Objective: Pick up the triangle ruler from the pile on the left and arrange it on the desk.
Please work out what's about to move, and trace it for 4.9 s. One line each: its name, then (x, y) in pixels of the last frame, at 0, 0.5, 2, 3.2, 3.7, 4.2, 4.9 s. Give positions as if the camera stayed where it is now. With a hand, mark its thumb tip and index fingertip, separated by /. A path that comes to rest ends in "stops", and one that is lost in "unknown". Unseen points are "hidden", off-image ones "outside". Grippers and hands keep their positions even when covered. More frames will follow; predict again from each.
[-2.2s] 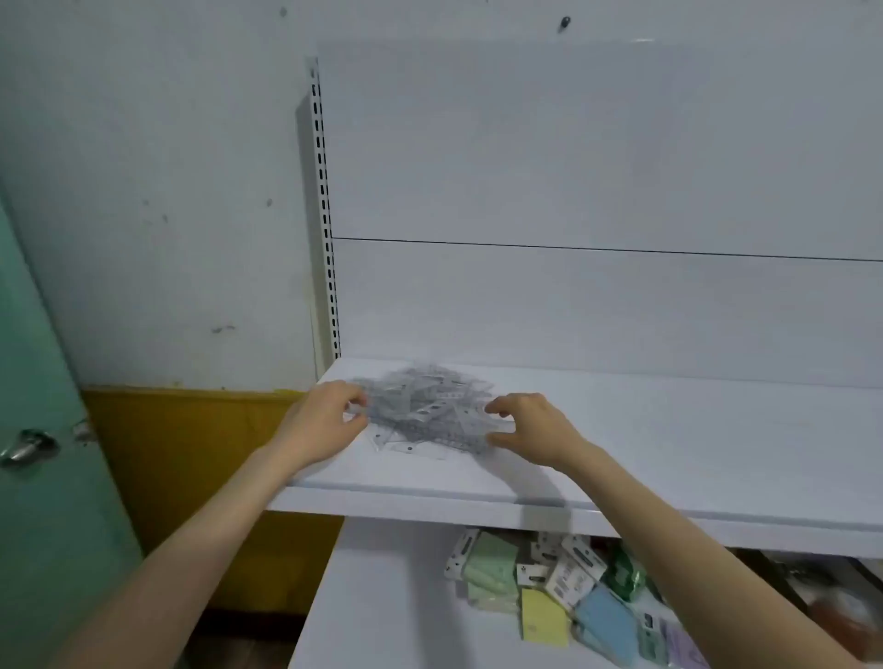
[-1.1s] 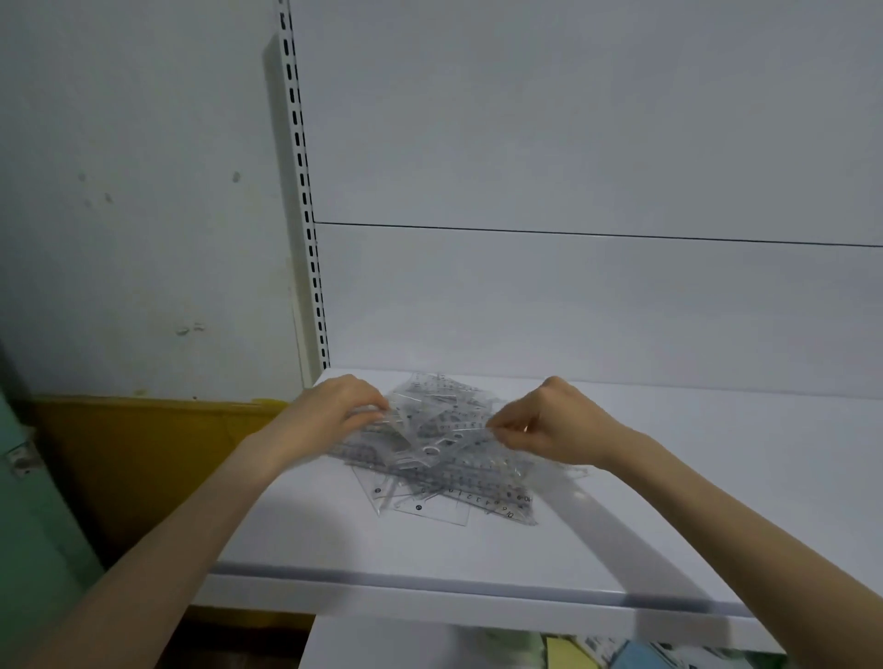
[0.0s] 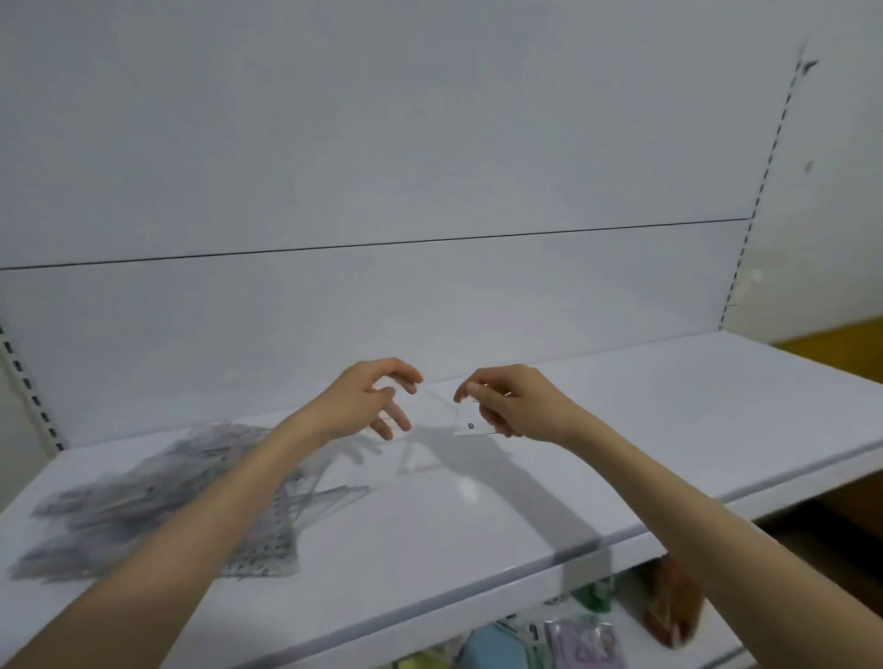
clear plastic triangle ruler: (406, 401) (561, 382) hidden hidden hidden hidden hidden
clear plastic triangle ruler: (476, 418) (625, 396) (585, 368) stops
clear plastic triangle ruler: hidden hidden hidden hidden hidden (233, 430) (205, 433)
left hand: (381, 392)/(417, 387) (542, 382)/(549, 372) (521, 387)/(525, 373) (46, 539)/(45, 509) outside (152, 480)/(163, 458) (97, 534)/(149, 498)
right hand: (471, 384)/(462, 404) (649, 408)/(627, 378) (602, 364)/(589, 357) (324, 437)/(304, 419) (201, 465)/(221, 446) (269, 417)/(268, 426) (243, 417)/(245, 426)

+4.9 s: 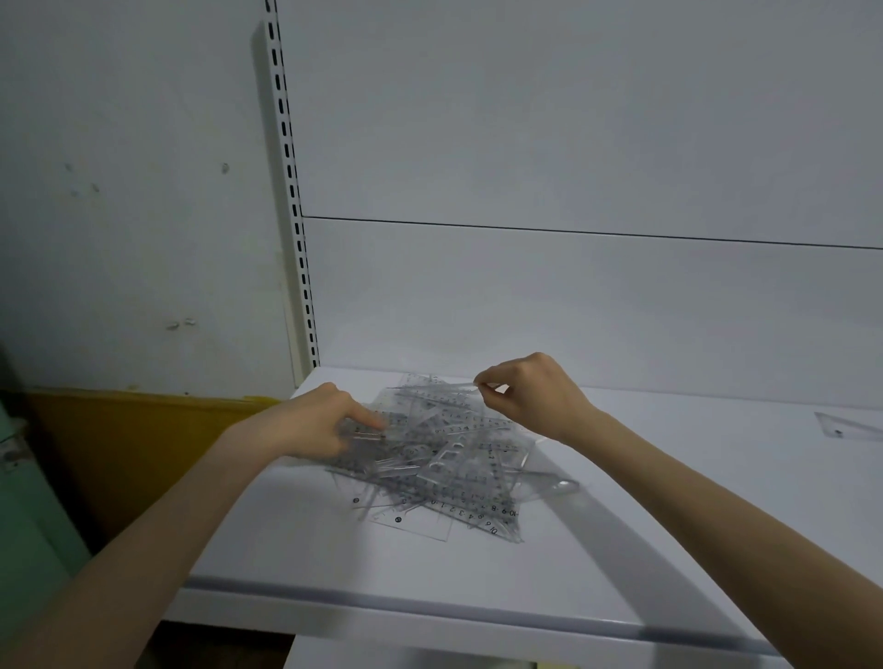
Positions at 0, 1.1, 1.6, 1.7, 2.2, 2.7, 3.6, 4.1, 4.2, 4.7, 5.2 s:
clear triangle ruler with black dot: (367, 436) (625, 423) (871, 470) (856, 467) (694, 427) (676, 411) stops
clear plastic triangle ruler: (448, 388) (730, 469) outside outside outside outside (875, 428) outside stops
left hand: (357, 445)/(393, 428) (596, 451)/(613, 391) (832, 488)/(835, 431) (822, 486)/(813, 425) (681, 439)/(660, 406) (656, 414)/(645, 400) (823, 445)/(806, 440) (810, 449)/(807, 442) (803, 452)/(799, 443) (598, 446)/(584, 428) (332, 449)/(347, 431)
right hand: (483, 383)/(479, 391) (740, 443)/(727, 442) outside outside (881, 432)/(873, 444) outside (871, 421)/(838, 416) outside/(865, 413) outside/(869, 420) (751, 437)/(714, 420) (488, 448)/(461, 416)

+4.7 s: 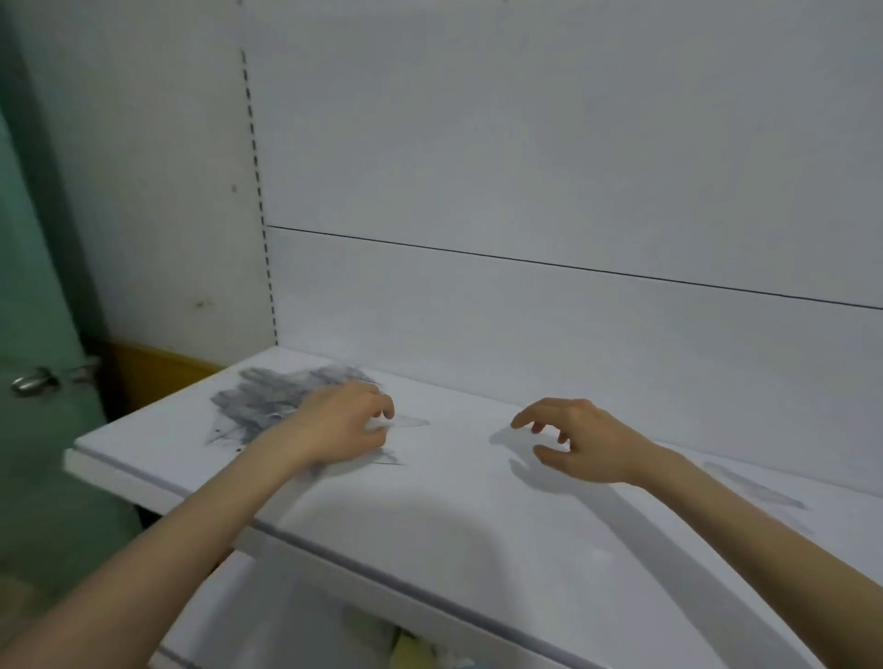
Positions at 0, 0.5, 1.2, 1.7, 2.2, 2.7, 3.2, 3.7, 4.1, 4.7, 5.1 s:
clear triangle ruler with black numbers: hidden hidden hidden (351, 388) (332, 385) (338, 359) (469, 416) (747, 512) (842, 522) (838, 541) (753, 487)
long clear straight stencil ruler: hidden hidden (228, 390) (219, 388) (121, 417) (225, 402) (521, 521) outside outside outside outside
left hand: (389, 422)/(396, 410) (209, 389)/(230, 381) (319, 377)/(338, 356) (331, 384)/(347, 380) (304, 386)/(319, 387) (311, 353)/(318, 356) (442, 410)/(456, 415) (731, 505)/(740, 518) (831, 530)/(833, 534) (836, 536)/(847, 524) (713, 487)/(722, 474)
right hand: (535, 444)/(511, 424) (325, 414)/(320, 388) (290, 424)/(287, 422) (282, 427)/(278, 419) (235, 449)/(233, 438) (340, 380)/(327, 381) (552, 460)/(542, 463) outside/(875, 568) outside outside (806, 521)/(795, 496)

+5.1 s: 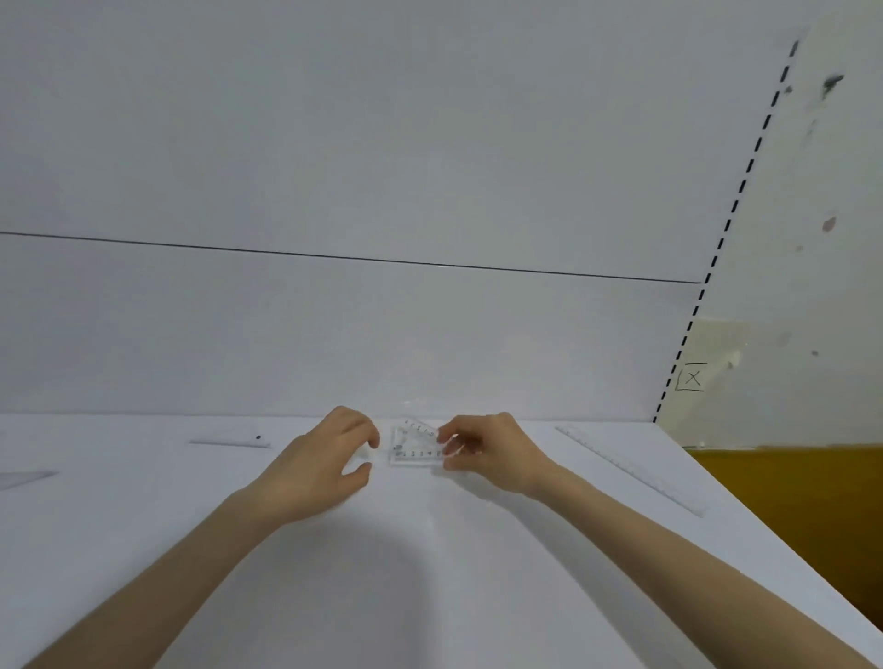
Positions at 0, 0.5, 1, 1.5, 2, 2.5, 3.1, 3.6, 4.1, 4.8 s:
clear plastic triangle ruler: hidden hidden hidden hidden hidden hidden outside outside outside (248, 445)
clear triangle ruler with black numbers: hidden hidden hidden hidden outside outside outside outside (43, 489) (429, 480)
left hand: (368, 460)/(378, 444) (193, 500)/(222, 483) outside outside outside outside outside outside outside (242, 462)/(240, 457)
right hand: (449, 466)/(442, 445) (429, 451)/(423, 439) (152, 468)/(142, 448) outside outside outside outside outside outside (442, 501)/(442, 476)

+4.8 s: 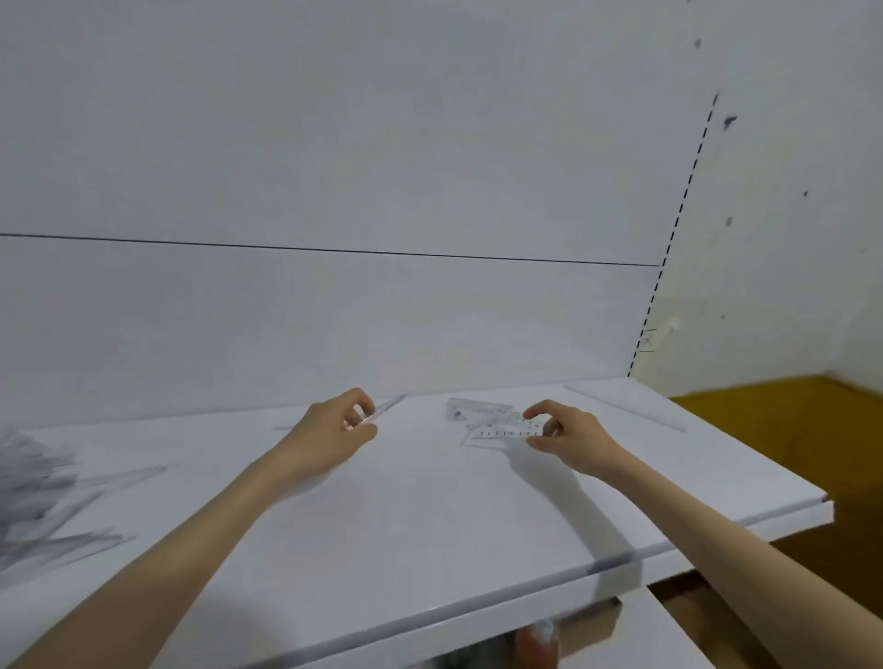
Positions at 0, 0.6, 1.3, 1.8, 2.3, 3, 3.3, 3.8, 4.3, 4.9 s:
clear plastic triangle ruler: (378, 411) (426, 423) (393, 425) hidden hidden hidden hidden hidden hidden hidden
clear triangle ruler with black numbers: (499, 430) (484, 418) (482, 415) (474, 413) stops
small clear triangle ruler with scale: hidden hidden hidden hidden hidden hidden hidden (4, 481) outside (204, 462)
clear plastic triangle ruler: hidden hidden hidden hidden hidden hidden outside outside (1, 482) (257, 509)
left hand: (374, 426)/(374, 421) (414, 417)/(421, 401) (397, 419)/(405, 417) (300, 432)/(317, 426) outside outside outside outside outside (164, 511)/(191, 439)
right hand: (530, 437)/(524, 420) (507, 417)/(499, 405) (484, 427)/(490, 396) (506, 428)/(504, 385) (337, 419)/(319, 399) outside outside (62, 456)/(49, 461) (57, 459)/(48, 455) (299, 483)/(297, 486)

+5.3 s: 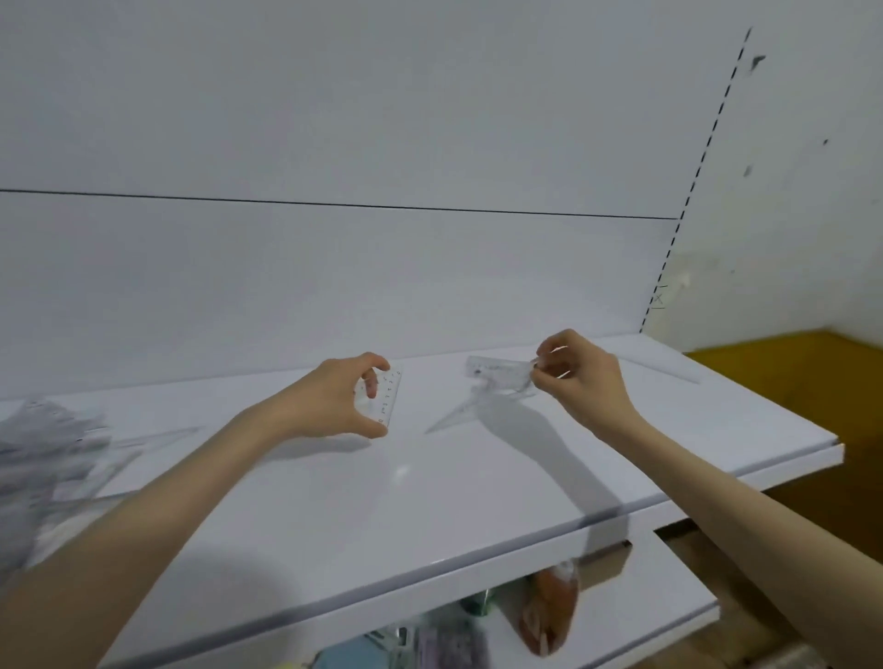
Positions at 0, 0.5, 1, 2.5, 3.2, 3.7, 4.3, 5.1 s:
small clear triangle ruler with scale: (381, 396) (393, 400) (388, 400) (339, 388) stops
clear plastic triangle ruler: (486, 401) (523, 373) (507, 375) stops
clear triangle ruler with black numbers: hidden hidden hidden hidden hidden outside outside (228, 420)
clear plastic triangle ruler: hidden hidden hidden hidden outside (51, 398) (97, 403) (351, 422)
left hand: (385, 428)/(393, 368) (420, 411)/(417, 362) (408, 415)/(409, 366) outside outside outside outside (221, 433)/(238, 389)
right hand: (536, 374)/(539, 359) (524, 348)/(503, 333) (483, 358)/(464, 341) (12, 424)/(10, 413) (102, 437)/(30, 424) (113, 397)/(97, 397) (162, 383)/(127, 386) (405, 402)/(388, 393)

